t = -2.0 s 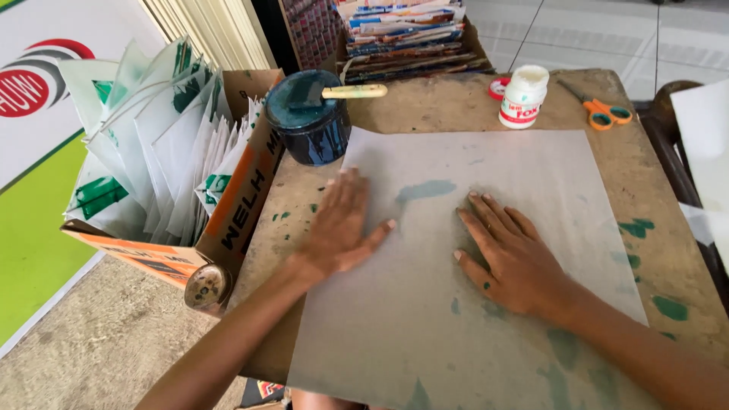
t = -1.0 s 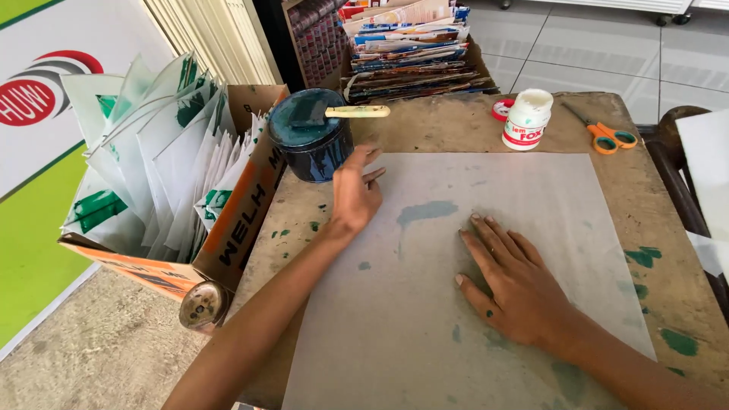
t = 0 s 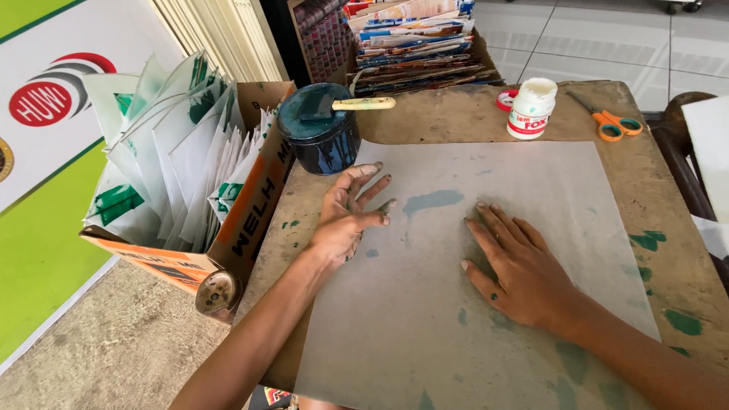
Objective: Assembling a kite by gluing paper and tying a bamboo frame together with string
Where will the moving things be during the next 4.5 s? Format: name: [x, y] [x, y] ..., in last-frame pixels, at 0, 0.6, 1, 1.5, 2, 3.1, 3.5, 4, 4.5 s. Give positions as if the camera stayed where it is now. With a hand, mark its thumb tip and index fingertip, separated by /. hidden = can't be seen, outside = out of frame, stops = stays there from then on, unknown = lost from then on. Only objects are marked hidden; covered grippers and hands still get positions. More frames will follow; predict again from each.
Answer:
left hand: [392, 221]/[376, 168] [404, 232]/[407, 186] [434, 304]/[440, 251] [439, 312]/[444, 259] [439, 364]/[427, 263] [410, 380]/[413, 269] [489, 321]/[492, 256] [539, 264]/[594, 259] [559, 237]/[600, 227]
right hand: [467, 263]/[466, 223] [465, 267]/[468, 223] [461, 282]/[459, 247] [444, 326]/[449, 273] [442, 337]/[450, 277] [506, 367]/[524, 289] [538, 321]/[545, 275] [552, 311]/[545, 282] [559, 314]/[557, 279]

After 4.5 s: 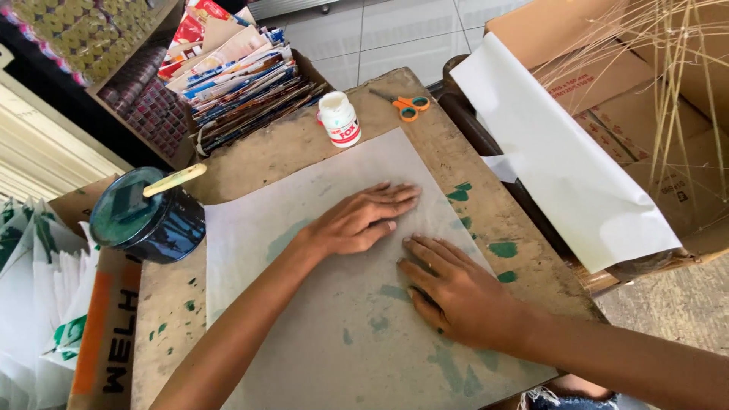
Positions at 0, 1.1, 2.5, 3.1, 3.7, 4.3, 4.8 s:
left hand: [394, 224]/[419, 201] [414, 214]/[436, 197] [373, 259]/[366, 216] [358, 259]/[340, 213] [342, 301]/[319, 250] [304, 254]/[282, 228] [308, 243]/[291, 222]
right hand: [409, 295]/[398, 265] [411, 296]/[402, 269] [366, 304]/[358, 233] [400, 270]/[400, 204] [371, 338]/[355, 275] [336, 290]/[325, 244] [353, 273]/[338, 239]

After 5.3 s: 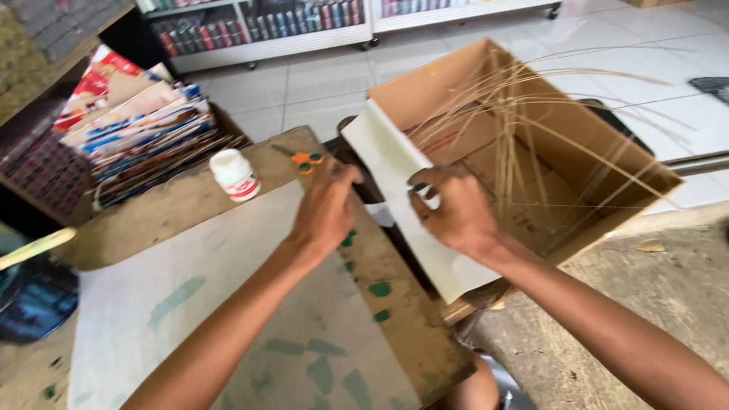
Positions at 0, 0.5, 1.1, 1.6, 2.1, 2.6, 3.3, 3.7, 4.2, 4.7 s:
bamboo kite frame with string: hidden [509, 132] [493, 155] [483, 132] [500, 106] [500, 90] [491, 76] [481, 73] [472, 77] [482, 74]
bamboo kite frame with string: hidden [521, 138] [521, 138] [521, 138] [514, 129] [516, 119] [516, 113] [514, 126] [509, 118] [509, 103]
left hand: [346, 200]/[359, 179] [497, 177]/[487, 164] [492, 160]/[493, 147] [485, 137]/[486, 122] [501, 115]/[502, 99] [507, 96]/[505, 76] [497, 72]/[496, 45] [484, 73]/[485, 47] [476, 83]/[477, 58] [486, 77]/[487, 51]
right hand: [411, 199]/[409, 186] [524, 174]/[525, 162] [526, 169]/[525, 161] [509, 180]/[507, 174] [499, 185]/[503, 172] [501, 182]/[506, 164] [505, 178]/[509, 167] [497, 223]/[489, 197] [490, 197]/[481, 180] [491, 193]/[492, 174]

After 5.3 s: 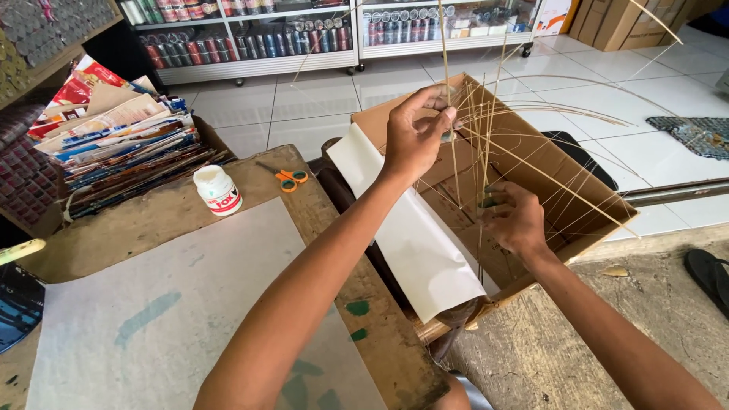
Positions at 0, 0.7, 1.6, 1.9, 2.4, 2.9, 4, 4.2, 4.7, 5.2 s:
bamboo kite frame with string: [450, 114] [453, 122] [461, 138] [464, 136] [437, 137] [431, 135] [419, 89] [424, 83] [435, 139] [442, 147]
bamboo kite frame with string: [487, 142] [503, 135] [481, 151] [481, 152] [484, 161] [490, 159] [486, 154] [522, 153] [493, 167] [485, 157]
left hand: [453, 113]/[454, 91] [455, 123]/[455, 100] [479, 143]/[470, 124] [467, 141]/[468, 125] [446, 133]/[454, 122] [427, 132]/[436, 123] [419, 74]/[439, 65] [403, 55]/[431, 48] [389, 109]/[411, 114] [403, 122]/[423, 114]
right hand: [482, 213]/[481, 191] [499, 203]/[499, 183] [484, 211]/[483, 183] [481, 206]/[484, 187] [577, 198]/[586, 208] [493, 190]/[500, 179] [478, 205]/[487, 186] [482, 194]/[490, 183] [498, 187]/[502, 190] [587, 202]/[616, 182]

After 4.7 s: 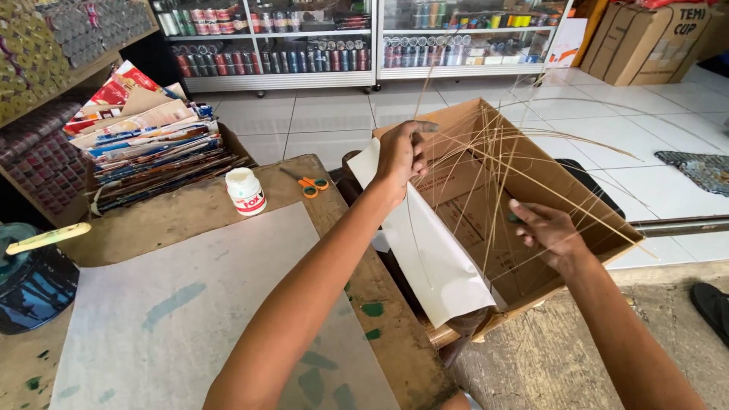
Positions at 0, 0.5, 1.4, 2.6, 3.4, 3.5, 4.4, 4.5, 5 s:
bamboo kite frame with string: [456, 154] [461, 161] [464, 180] [495, 167] [508, 151] [508, 151] [498, 149] [505, 148] [436, 189]
left hand: [415, 125]/[435, 130] [427, 137]/[445, 131] [463, 150]/[470, 159] [392, 147]/[398, 135] [395, 141]/[393, 131] [393, 139]/[392, 130] [368, 142]/[377, 129] [360, 141]/[370, 129] [258, 184]/[266, 176]
right hand: [511, 203]/[514, 206] [595, 221]/[622, 203] [418, 117]/[421, 110] [450, 83]/[447, 83] [455, 75]/[453, 77] [454, 75]/[452, 76] [443, 65]/[439, 68] [438, 67]/[435, 70] [338, 113]/[334, 112]

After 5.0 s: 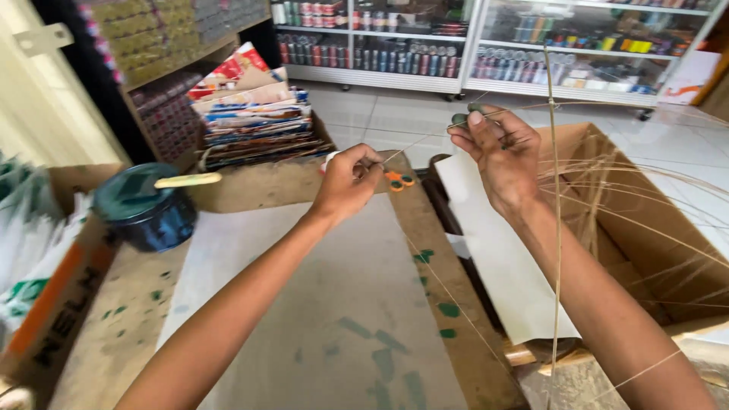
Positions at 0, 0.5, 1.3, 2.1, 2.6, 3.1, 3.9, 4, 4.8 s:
bamboo kite frame with string: [558, 205] [432, 213] [317, 231] [319, 243] [327, 247] [315, 248] [299, 258] [298, 259] [292, 237]
left hand: [375, 169]/[382, 163] [238, 200]/[242, 191] [273, 134]/[282, 131] [290, 157]/[287, 137] [282, 169]/[282, 156] [288, 178]/[298, 186] [281, 174]/[288, 190] [279, 170]/[286, 185] [265, 140]/[276, 148]
right hand: [474, 115]/[470, 115] [331, 129]/[329, 125] [221, 193]/[218, 188] [322, 187]/[309, 194] [310, 183]/[309, 187] [296, 183]/[291, 189] [284, 193]/[277, 201] [282, 190]/[277, 199] [275, 172]/[269, 178]

